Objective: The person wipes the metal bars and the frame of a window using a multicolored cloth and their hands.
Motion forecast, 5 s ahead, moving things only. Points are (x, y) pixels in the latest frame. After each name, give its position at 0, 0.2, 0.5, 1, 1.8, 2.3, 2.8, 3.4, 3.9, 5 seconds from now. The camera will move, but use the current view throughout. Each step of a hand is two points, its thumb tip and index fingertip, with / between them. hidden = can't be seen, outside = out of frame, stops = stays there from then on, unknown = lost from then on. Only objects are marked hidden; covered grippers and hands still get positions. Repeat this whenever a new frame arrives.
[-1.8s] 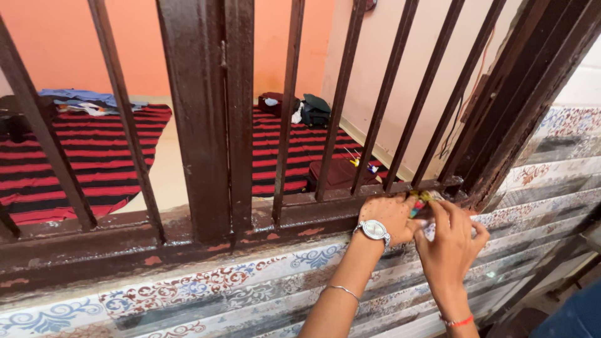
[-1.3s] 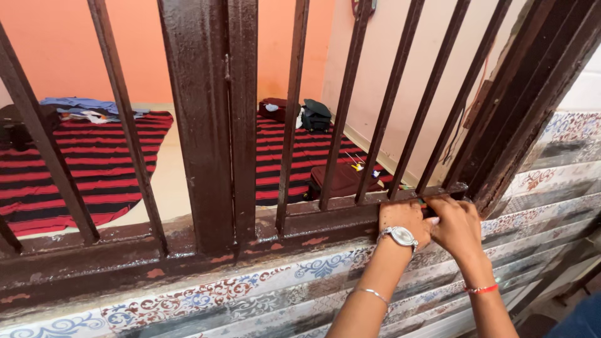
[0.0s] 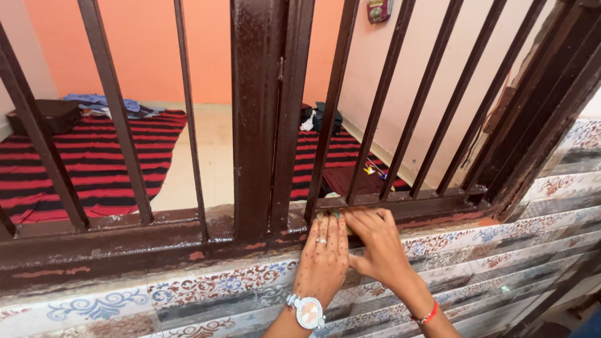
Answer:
multicolored cloth: (336, 214) (332, 215) (367, 216) (431, 208) (429, 213) (341, 229) (330, 236) (316, 246) (340, 247) (437, 214)
left hand: (343, 249)/(338, 216) (341, 256)/(333, 218) (371, 243)/(353, 205) (434, 246)/(418, 210) (422, 233)/(421, 211) (351, 273)/(343, 242) (317, 225)/(302, 198) (315, 211)/(292, 205) (315, 210)/(295, 208) (314, 211)/(294, 213)
right hand: (346, 249)/(345, 211) (340, 249)/(339, 212) (366, 244)/(369, 206) (427, 231)/(438, 202) (431, 236)/(441, 211) (350, 266)/(345, 213) (302, 246)/(313, 238) (296, 273)/(320, 225) (316, 270)/(337, 216) (419, 229)/(439, 211)

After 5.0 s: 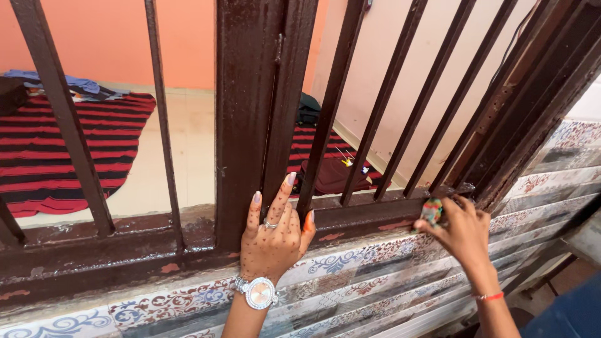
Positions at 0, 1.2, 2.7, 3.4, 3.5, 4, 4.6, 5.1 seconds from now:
multicolored cloth: (432, 211) (409, 236) (365, 225) (372, 215) (395, 210) (451, 201) (340, 223) (386, 212)
right hand: (414, 227)/(434, 207) (428, 250)/(415, 237) (349, 292)/(352, 216) (355, 267)/(365, 210) (377, 256)/(388, 207) (414, 237)/(427, 203) (305, 308)/(311, 221) (354, 268)/(365, 209)

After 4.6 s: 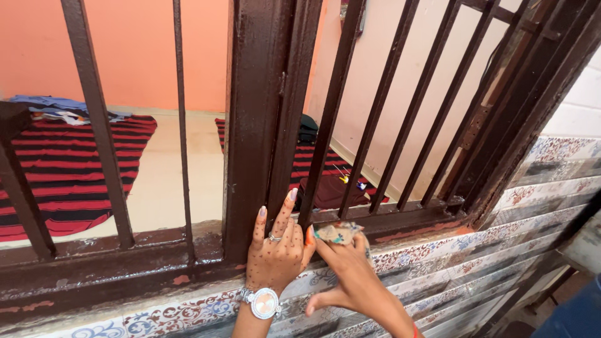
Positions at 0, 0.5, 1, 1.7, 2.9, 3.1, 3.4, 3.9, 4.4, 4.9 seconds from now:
multicolored cloth: (339, 235) (382, 224) (452, 215) (384, 227) (357, 249) (338, 239) (316, 263) (376, 238) (405, 232) (352, 236)
left hand: (310, 228)/(291, 230) (311, 228)/(292, 236) (310, 228)/(292, 237) (313, 228)/(293, 236) (311, 229)/(294, 238) (313, 230)/(293, 235) (312, 227)/(293, 233) (313, 229)/(299, 217) (319, 231)/(317, 206) (311, 235)/(309, 212)
right hand: (308, 317)/(312, 233) (353, 278)/(362, 221) (415, 244)/(432, 211) (343, 289)/(363, 225) (361, 256)/(357, 240) (320, 267)/(321, 239) (307, 259)/(325, 247) (376, 238)/(381, 225) (390, 265)/(404, 217) (310, 287)/(330, 253)

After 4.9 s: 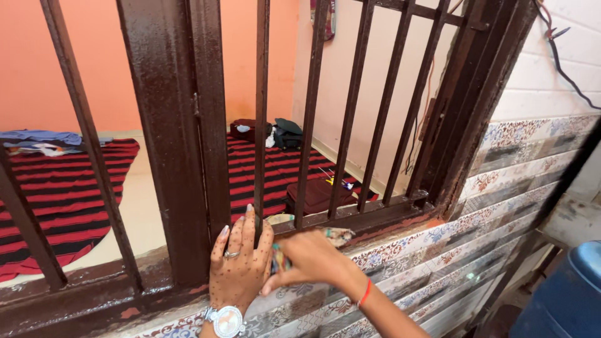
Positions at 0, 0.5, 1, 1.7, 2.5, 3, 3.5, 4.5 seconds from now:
multicolored cloth: (315, 240) (334, 237) (386, 220) (314, 239) (381, 228) (341, 237) (324, 107) (291, 207)
right hand: (273, 296)/(296, 259) (328, 267)/(352, 244) (375, 239)/(391, 217) (255, 304)/(278, 263) (386, 213)/(387, 222) (329, 247)/(330, 237) (311, 113)/(323, 96) (308, 201)/(309, 185)

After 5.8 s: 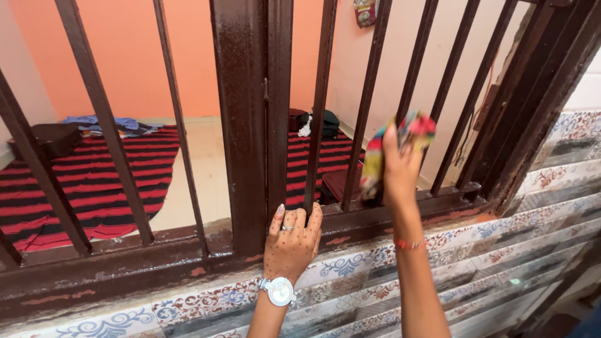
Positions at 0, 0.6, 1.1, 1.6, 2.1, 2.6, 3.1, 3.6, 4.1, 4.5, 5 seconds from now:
multicolored cloth: (394, 150) (476, 148) (448, 82) (435, 121) (412, 176) (502, 83) (460, 124) (440, 166) (412, 229) (355, 68) (344, 141)
left hand: (317, 222)/(315, 202) (316, 218)/(313, 199) (318, 223)/(314, 203) (317, 221)/(314, 202) (315, 223)/(312, 202) (316, 225)/(313, 204) (314, 222)/(311, 204) (314, 221)/(311, 202) (316, 226)/(315, 200) (315, 231)/(317, 204) (311, 233)/(314, 204)
right hand: (389, 128)/(390, 136) (490, 138)/(475, 133) (465, 46)/(459, 61) (444, 91)/(439, 102) (407, 174)/(402, 187) (482, 82)/(473, 91) (464, 105)/(451, 132) (443, 152)/(435, 172) (410, 234)/(420, 205) (360, 77)/(355, 68) (344, 139)/(333, 133)

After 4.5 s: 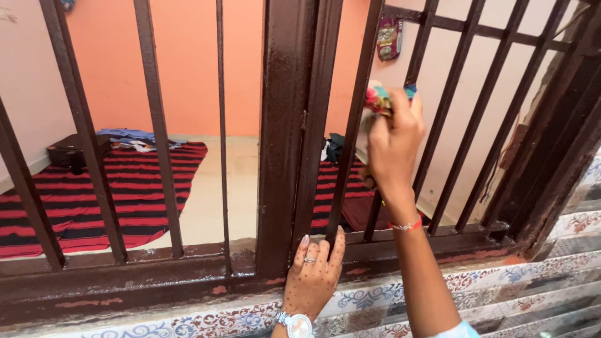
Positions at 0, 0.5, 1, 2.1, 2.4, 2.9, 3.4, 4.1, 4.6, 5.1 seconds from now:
multicolored cloth: (383, 101) (369, 169) (375, 223) (331, 160) (325, 198) (324, 251) (412, 248) (354, 256) (461, 239) (372, 259)
left hand: (335, 256)/(338, 229) (331, 258)/(336, 229) (330, 261)/(336, 233) (327, 273)/(327, 248) (320, 277)/(322, 262) (323, 276)/(323, 270) (323, 278)/(325, 259) stops
right hand: (387, 110)/(383, 101) (369, 167)/(358, 161) (363, 218)/(368, 207) (324, 161)/(320, 153) (320, 200)/(318, 187) (342, 255)/(326, 229) (412, 254)/(405, 243) (360, 262)/(362, 253) (465, 242)/(463, 235) (361, 274)/(364, 252)

